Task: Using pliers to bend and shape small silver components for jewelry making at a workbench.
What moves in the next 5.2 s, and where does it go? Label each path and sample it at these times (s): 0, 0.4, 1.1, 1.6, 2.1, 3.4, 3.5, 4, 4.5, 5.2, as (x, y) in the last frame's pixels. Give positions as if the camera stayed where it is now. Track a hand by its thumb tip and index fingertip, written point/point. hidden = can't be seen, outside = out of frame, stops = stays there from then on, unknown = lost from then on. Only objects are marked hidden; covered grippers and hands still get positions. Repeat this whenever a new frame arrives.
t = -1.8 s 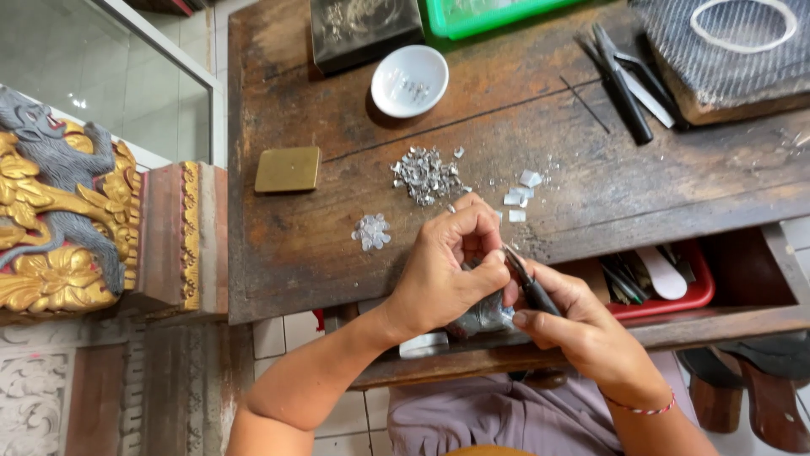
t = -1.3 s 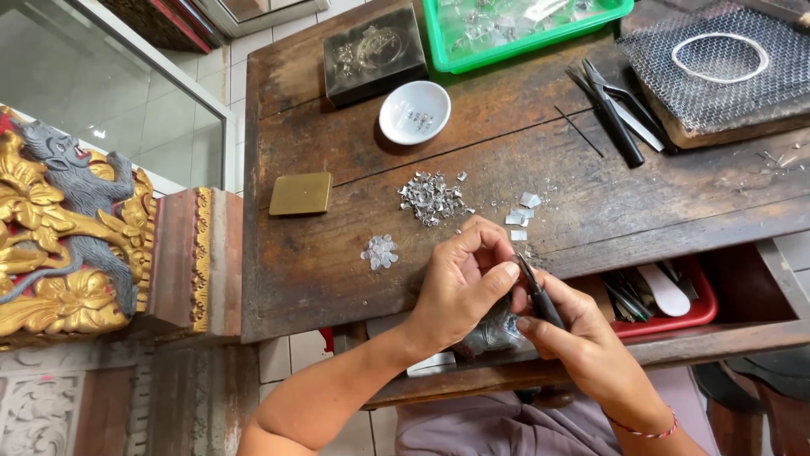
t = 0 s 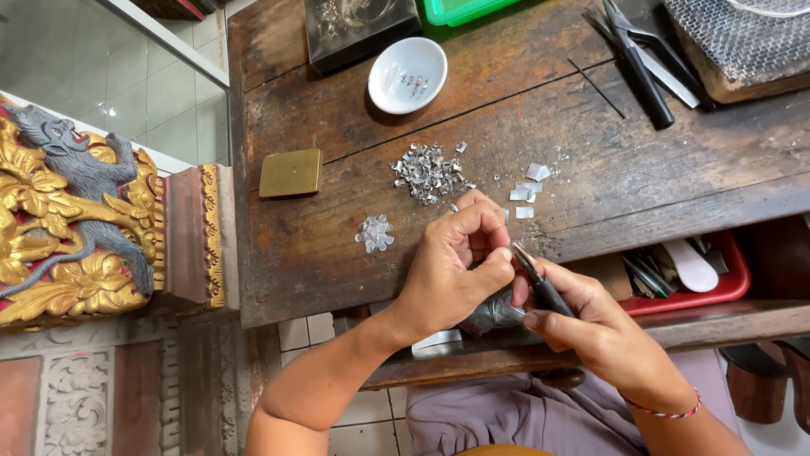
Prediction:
black-handled cutting pliers: (542, 285) (541, 286) (554, 269) (664, 253) (635, 263) (566, 274) (565, 275) (618, 266) (615, 260) (593, 267)
small rounded silver piece: (511, 250) (509, 248) hidden hidden (524, 222) (527, 243) (527, 243) (524, 233) (521, 223) (527, 238)
left hand: (506, 251)/(500, 258) (503, 255)/(495, 260) (486, 229)/(476, 241) (503, 221)/(488, 198) (511, 229)/(499, 205) (527, 250)/(511, 238) (529, 250)/(511, 236) (508, 229)/(509, 226) (510, 233)/(501, 216) (524, 241)/(522, 234)
right hand: (529, 318)/(520, 308) (529, 322)/(521, 309) (531, 304)/(529, 291) (622, 259)/(625, 252) (599, 261)/(602, 249) (572, 286)/(547, 238) (570, 286)/(547, 240) (614, 270)/(595, 226) (606, 262)/(610, 206) (589, 259)/(572, 220)

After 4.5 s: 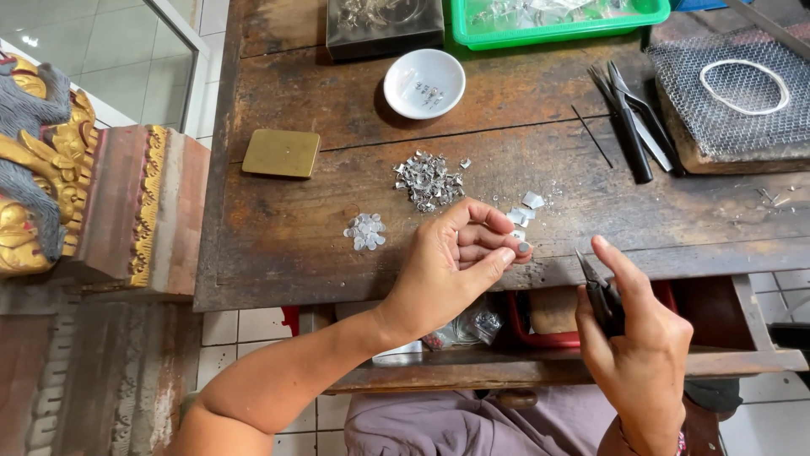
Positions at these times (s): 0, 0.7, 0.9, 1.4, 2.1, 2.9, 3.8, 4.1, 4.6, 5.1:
black-handled cutting pliers: (599, 294) (581, 298) (589, 297) (568, 300) (560, 298) (558, 301) (559, 303) (559, 303) (558, 304) (597, 297)
small rounded silver piece: (524, 247) (529, 262) (531, 256) (535, 261) (537, 266) (536, 268) (537, 269) (536, 268) (533, 266) (526, 243)
left hand: (512, 255)/(507, 237) (525, 264)/(524, 257) (518, 259)/(522, 243) (531, 266)/(520, 241) (533, 272)/(519, 243) (534, 272)/(517, 245) (535, 273)/(518, 247) (535, 273)/(517, 248) (531, 270)/(517, 249) (510, 243)/(501, 227)
right hand: (588, 295)/(603, 245) (576, 290)/(570, 252) (578, 290)/(572, 253) (565, 296)/(559, 252) (561, 302)/(554, 255) (560, 304)/(554, 254) (560, 312)/(550, 259) (558, 316)/(548, 262) (552, 314)/(544, 265) (589, 300)/(585, 257)

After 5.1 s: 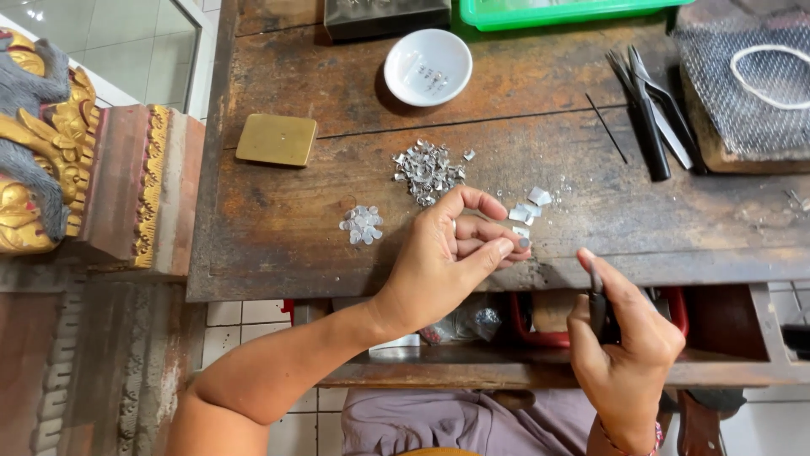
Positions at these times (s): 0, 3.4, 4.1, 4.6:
black-handled cutting pliers: (597, 301) (609, 310) (653, 304) (645, 300)
left hand: (507, 243)/(499, 225) outside (504, 220)/(504, 232) (508, 224)/(521, 209)
right hand: (588, 304)/(586, 259) (587, 298)/(580, 279) (615, 295)/(623, 277) (608, 289)/(615, 275)

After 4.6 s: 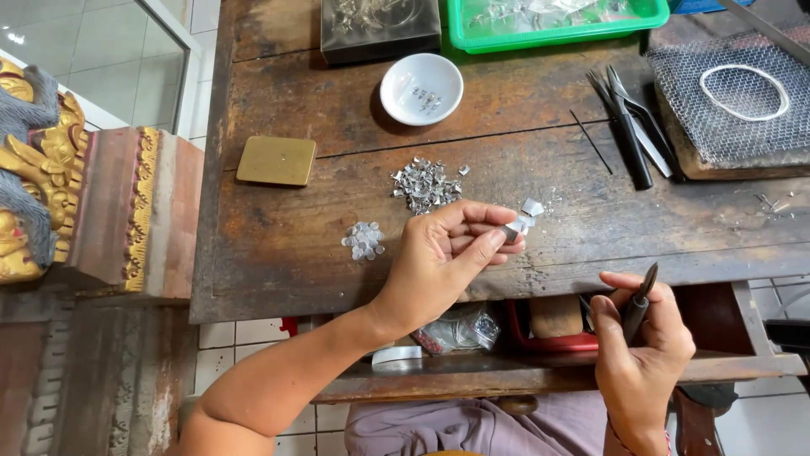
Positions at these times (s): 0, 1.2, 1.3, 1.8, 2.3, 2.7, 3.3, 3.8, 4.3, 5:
black-handled cutting pliers: (637, 305) (539, 327) (537, 323) (536, 315) (517, 320) (521, 318) (519, 322) (522, 319) (520, 320) (530, 329)
small square silver piece: (509, 234) (528, 288) (525, 281) (520, 266) (505, 276) (508, 274) (501, 282) (498, 283) (492, 279) (485, 232)
left hand: (503, 237)/(515, 222) (529, 310)/(531, 288) (525, 303)/(525, 280) (524, 295)/(520, 264) (503, 279)/(491, 289) (507, 281)/(498, 290) (505, 290)/(488, 300) (508, 291)/(492, 295) (498, 281)/(489, 283) (486, 233)/(478, 238)
right hand: (602, 296)/(607, 282) (510, 348)/(506, 322) (508, 342)/(499, 319) (506, 332)/(506, 323) (490, 336)/(490, 331) (492, 338)/(494, 330) (494, 346)/(484, 317) (501, 346)/(497, 335) (501, 347)/(498, 340) (507, 345)/(502, 341)

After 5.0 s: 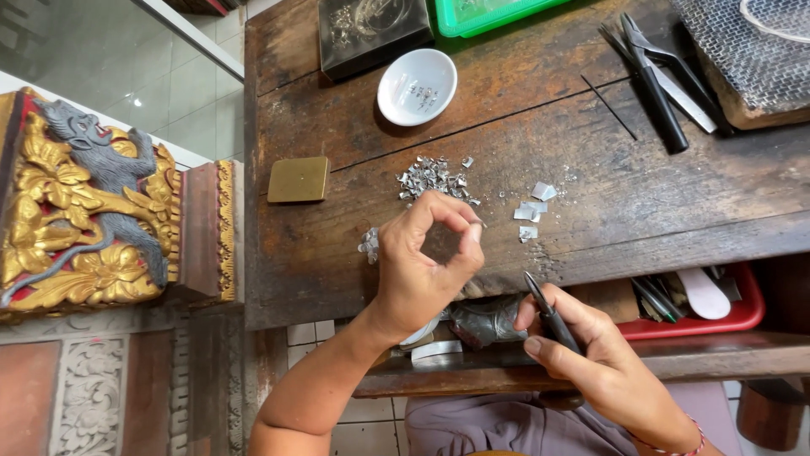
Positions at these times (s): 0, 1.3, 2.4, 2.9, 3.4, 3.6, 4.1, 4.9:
small square silver piece: (482, 225) (506, 287) (506, 283) (508, 284) (500, 286) (503, 288) (500, 294) (502, 295)
left hand: (474, 228)/(464, 235) (498, 290)/(495, 264) (506, 287)/(489, 295) (506, 287)/(492, 295) (501, 289)/(485, 298) (502, 290)/(482, 298) (503, 295)/(482, 301) (504, 300)/(479, 307)
right hand: (527, 339)/(522, 334) (520, 334)/(518, 323) (510, 341)/(502, 316) (512, 342)/(509, 328) (513, 346)/(505, 327) (511, 347)/(508, 332) (519, 356)/(513, 343) (513, 351)/(506, 331)

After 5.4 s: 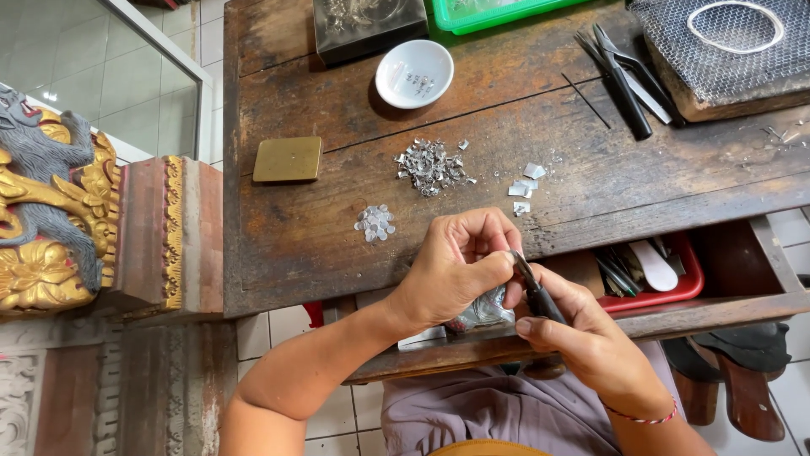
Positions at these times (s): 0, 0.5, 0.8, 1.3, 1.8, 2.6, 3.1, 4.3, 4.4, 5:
left hand: (515, 263)/(493, 268) (513, 263)/(496, 265) (518, 248)/(510, 258) (519, 248)/(512, 256) (515, 257)/(502, 263) (513, 261)/(501, 263) (525, 255)/(511, 258) (515, 259)/(505, 263) (515, 258)/(506, 262) (523, 252)/(511, 256)

